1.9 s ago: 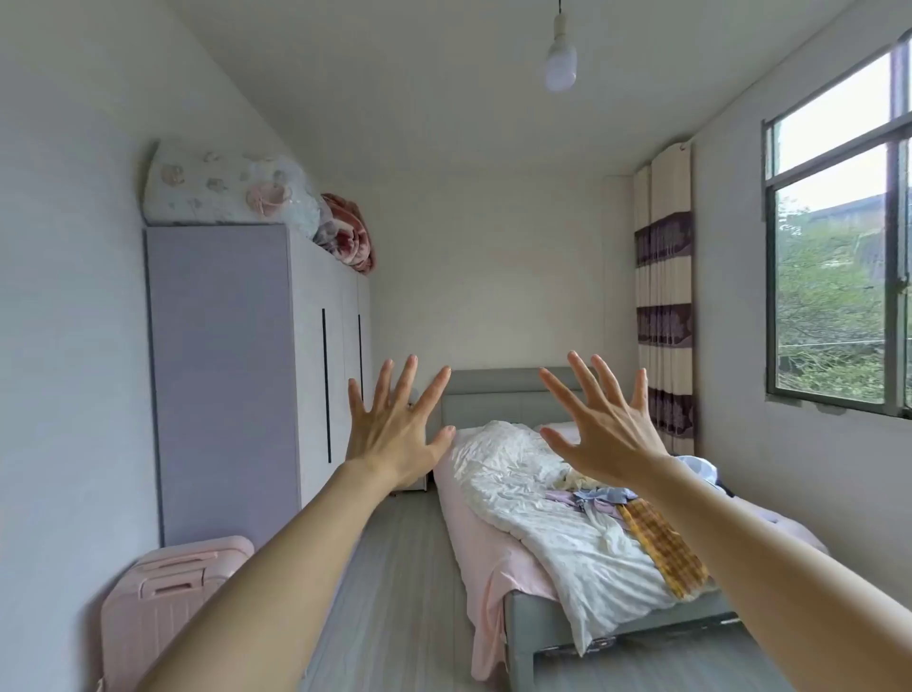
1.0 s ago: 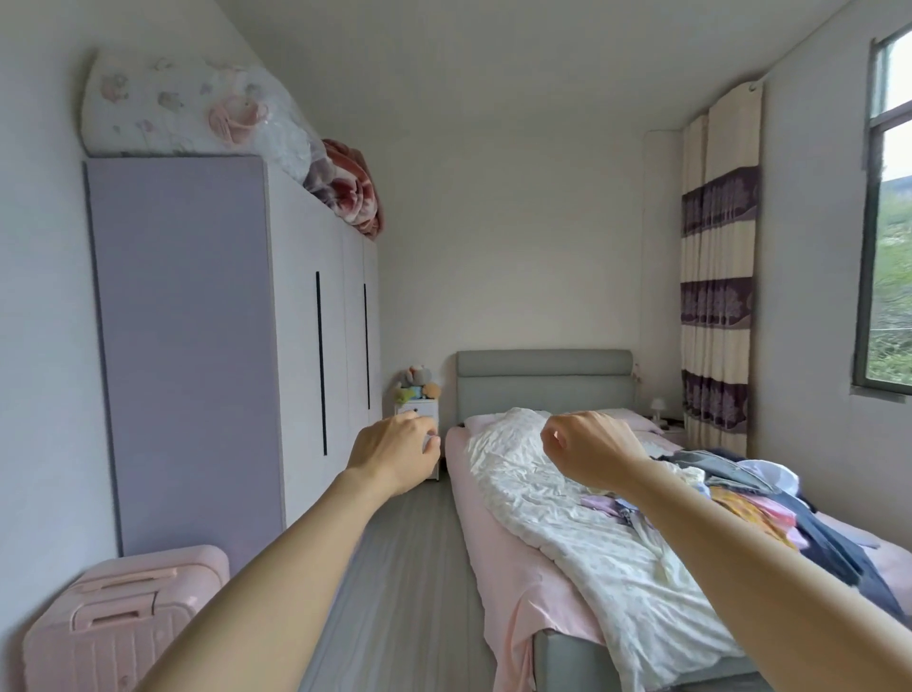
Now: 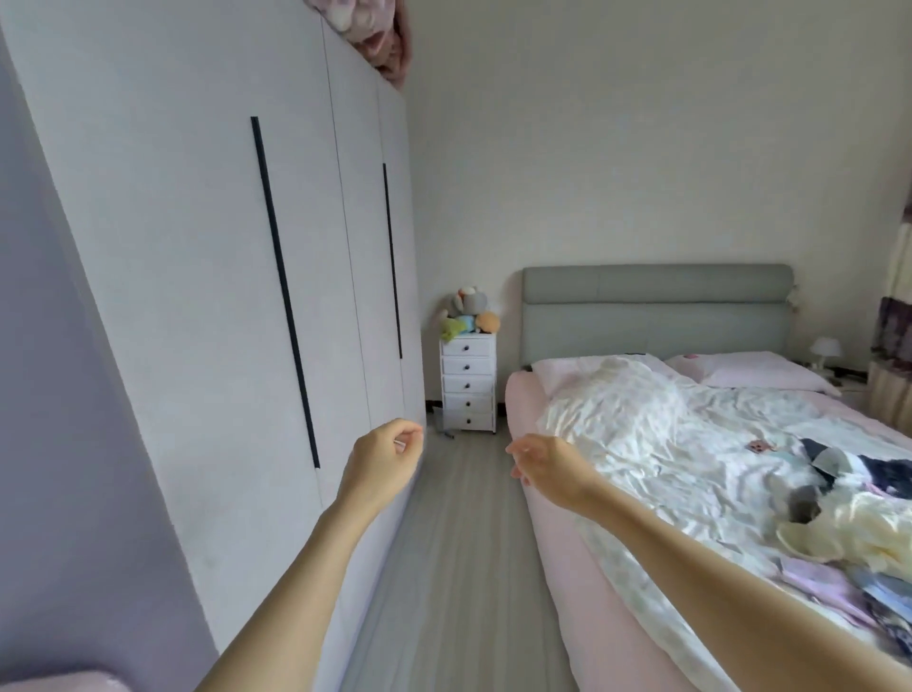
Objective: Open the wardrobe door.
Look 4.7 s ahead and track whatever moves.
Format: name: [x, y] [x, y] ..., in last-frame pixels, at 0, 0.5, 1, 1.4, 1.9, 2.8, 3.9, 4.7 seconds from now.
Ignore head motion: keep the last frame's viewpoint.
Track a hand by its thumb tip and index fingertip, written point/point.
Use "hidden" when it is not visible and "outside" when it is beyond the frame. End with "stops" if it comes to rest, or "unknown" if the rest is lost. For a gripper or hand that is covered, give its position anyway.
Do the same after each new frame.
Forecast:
wardrobe door with black handle: [200, 328] [200, 328] [205, 304] [226, 318] [318, 310] [366, 338] [345, 265] [345, 265]
plain wardrobe door: [325, 300] [325, 300] [325, 300] [325, 300] [325, 300] [325, 300] [340, 250] [427, 255]
left hand: [416, 429]/[427, 431] [344, 347]/[345, 343] [288, 298]/[283, 303] [283, 298]/[287, 303] [364, 307]/[355, 311] [417, 369]/[399, 344] [334, 271]/[316, 244] [449, 264]/[457, 241]
right hand: [529, 451]/[521, 462] [410, 354]/[402, 355] [309, 305]/[295, 289] [298, 310]/[290, 292] [355, 339]/[338, 331] [384, 361]/[380, 364] [348, 291]/[336, 273] [465, 255]/[458, 246]

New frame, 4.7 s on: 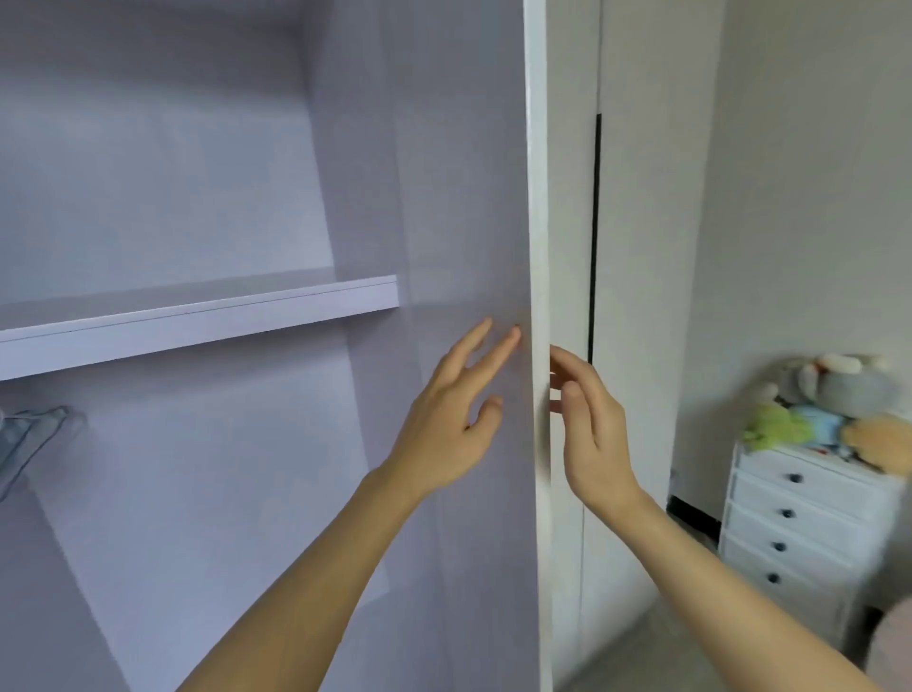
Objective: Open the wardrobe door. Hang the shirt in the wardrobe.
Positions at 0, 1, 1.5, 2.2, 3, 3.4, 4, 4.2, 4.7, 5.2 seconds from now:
plain wardrobe door: [492, 342] [542, 346] hidden hidden hidden hidden hidden hidden hidden hidden
left hand: [499, 395]/[521, 328] [354, 439]/[348, 388] outside unknown
right hand: [563, 375]/[540, 343] [471, 401]/[462, 344] outside unknown

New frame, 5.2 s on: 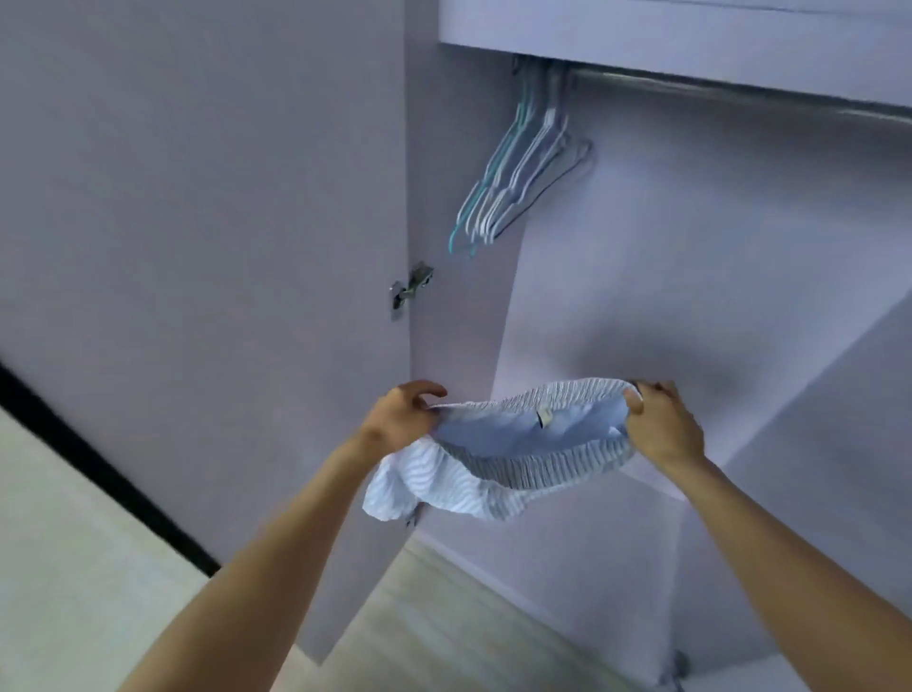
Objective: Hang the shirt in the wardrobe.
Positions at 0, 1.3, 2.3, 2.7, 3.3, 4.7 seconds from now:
blue striped shirt: [499, 454] [477, 349] [508, 473] [487, 464] [479, 467] [515, 429]
pale mint hanger with metal hook: hidden [559, 179] [623, 368] [570, 378] [507, 340] [524, 334]
left hand: [434, 417]/[444, 400] [456, 251]/[445, 249] [489, 368]/[477, 361] [459, 374]/[446, 365] [445, 332]/[442, 336] [419, 375]/[413, 358]
right hand: [638, 399]/[628, 396] [536, 214]/[520, 226] [602, 395]/[587, 394] [589, 353]/[575, 375] [536, 356]/[547, 364] [538, 304]/[533, 324]

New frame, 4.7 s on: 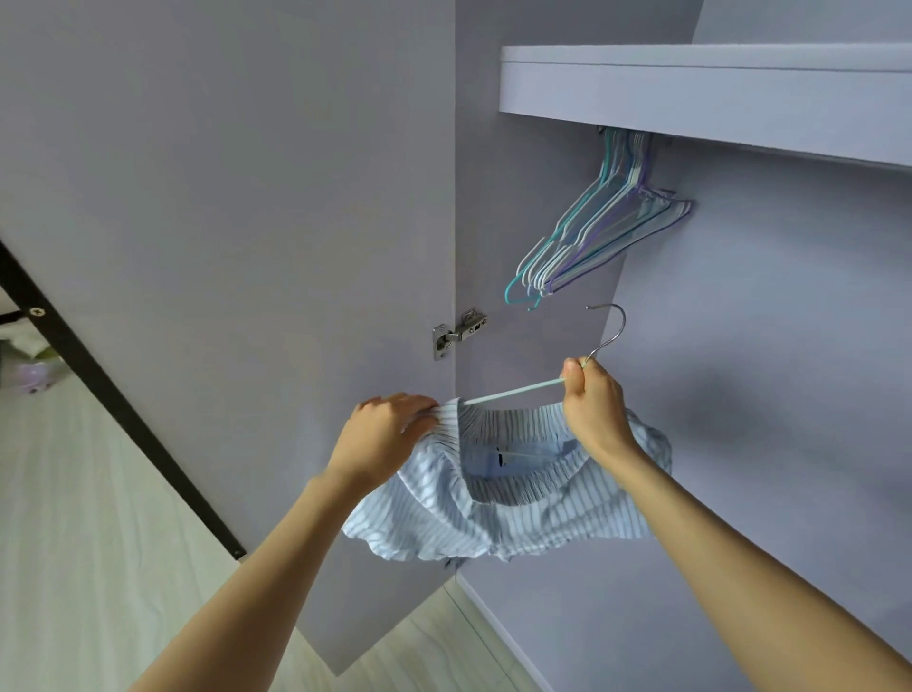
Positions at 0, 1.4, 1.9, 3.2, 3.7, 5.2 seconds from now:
blue striped shirt: [506, 492] [556, 510] [607, 524] outside outside hidden
pale mint hanger with metal hook: [556, 392] [570, 389] [678, 427] outside outside hidden
left hand: [431, 411]/[434, 393] [462, 394]/[472, 398] [567, 405]/[576, 405] outside outside unknown
right hand: [578, 363]/[568, 384] [791, 515]/[773, 516] [792, 538]/[795, 540] outside outside outside

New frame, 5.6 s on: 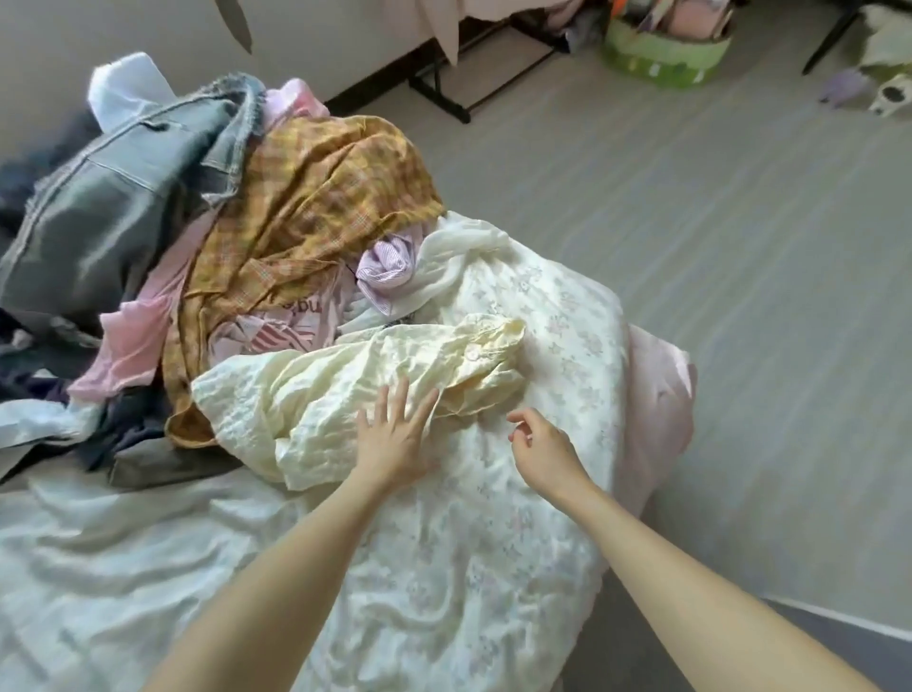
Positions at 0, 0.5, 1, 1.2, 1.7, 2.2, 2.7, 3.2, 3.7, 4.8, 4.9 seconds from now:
cream blouse with bear decorations: [356, 388] [343, 391] [653, 559] outside hidden hidden hidden hidden hidden hidden hidden
left hand: [437, 446]/[431, 380] [424, 358]/[423, 375] [771, 376]/[716, 408] outside unknown
right hand: [520, 428]/[506, 414] [513, 392]/[512, 333] [753, 495]/[780, 479] outside unknown

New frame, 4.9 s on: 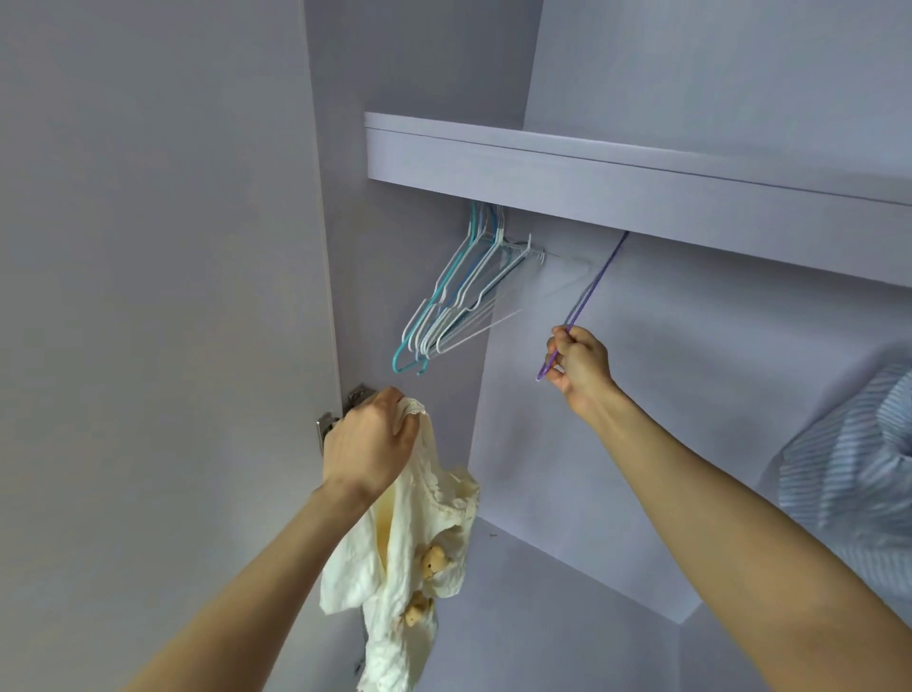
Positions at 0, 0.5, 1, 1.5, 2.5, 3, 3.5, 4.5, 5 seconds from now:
cream blouse with bear decorations: [403, 539] [429, 605] [446, 616] [436, 656] [417, 656] [428, 643] [452, 633] [868, 577] [901, 597]
purple hanger: [584, 302] [580, 382] [571, 530] [512, 444] [480, 514] [464, 496] [478, 465] outside outside
left hand: [406, 405]/[397, 412] [435, 426]/[437, 410] [415, 459]/[421, 453] [442, 459]/[461, 483] [383, 509]/[394, 482] [365, 490]/[372, 487] [361, 468]/[372, 468] [868, 370]/outside [871, 382]/outside
right hand: [555, 336]/[551, 337] [570, 498]/[561, 488] [636, 511]/[618, 531] [587, 448]/[590, 499] [516, 440]/[518, 494] [493, 430]/[490, 459] [627, 517]/[619, 512] outside outside

